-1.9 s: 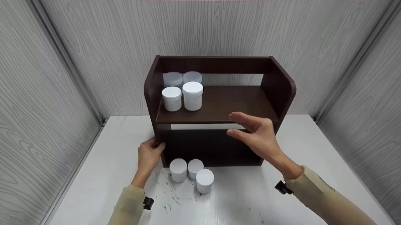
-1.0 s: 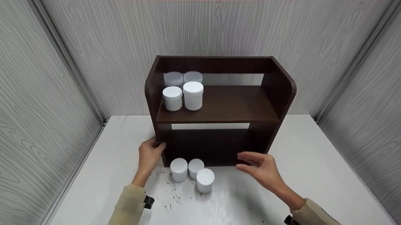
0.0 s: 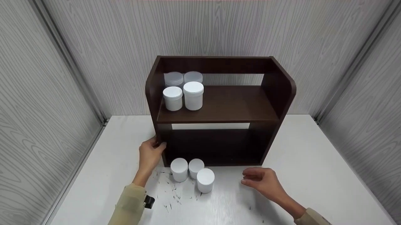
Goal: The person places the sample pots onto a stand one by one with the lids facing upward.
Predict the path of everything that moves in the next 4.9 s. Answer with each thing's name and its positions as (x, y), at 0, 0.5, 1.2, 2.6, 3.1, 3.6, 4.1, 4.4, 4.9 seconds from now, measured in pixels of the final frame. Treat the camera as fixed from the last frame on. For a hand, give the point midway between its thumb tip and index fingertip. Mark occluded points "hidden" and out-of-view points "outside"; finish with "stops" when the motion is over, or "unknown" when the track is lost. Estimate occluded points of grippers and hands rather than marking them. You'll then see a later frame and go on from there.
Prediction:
right hand: (239, 173) (234, 176) (222, 174) (204, 173) (206, 174) (207, 175) (210, 174) stops

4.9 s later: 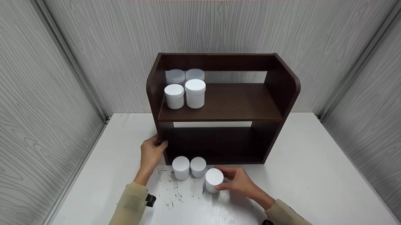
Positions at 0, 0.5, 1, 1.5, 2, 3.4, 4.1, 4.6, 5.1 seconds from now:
tall white lidded sample pot: (214, 181) (214, 181) (216, 181) (219, 182) (224, 182) (229, 169) (234, 152) (233, 132) (229, 111)
right hand: (213, 173) (213, 173) (215, 174) (218, 174) (222, 174) (228, 161) (233, 143) (232, 123) (228, 101)

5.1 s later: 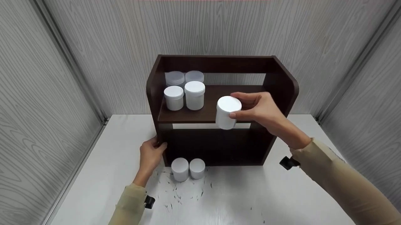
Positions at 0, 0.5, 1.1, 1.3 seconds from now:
tall white lidded sample pot: (228, 112) (223, 97) (217, 89) (216, 87)
right hand: (227, 103) (222, 87) (215, 79) (214, 77)

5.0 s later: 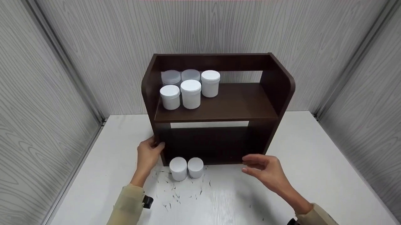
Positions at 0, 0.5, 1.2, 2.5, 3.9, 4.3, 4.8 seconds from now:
right hand: (240, 162) (244, 177) (236, 180) (203, 161) (194, 162) (195, 163) (196, 165)

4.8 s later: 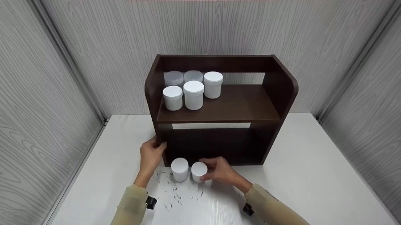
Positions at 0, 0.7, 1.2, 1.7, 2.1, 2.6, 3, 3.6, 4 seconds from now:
short white lidded sample pot: (199, 172) (202, 175) (202, 176) (208, 178) (213, 180) (220, 182) (225, 182) (229, 177) (230, 167)
right hand: (197, 166) (199, 169) (200, 170) (206, 172) (211, 174) (218, 175) (223, 176) (228, 170) (229, 161)

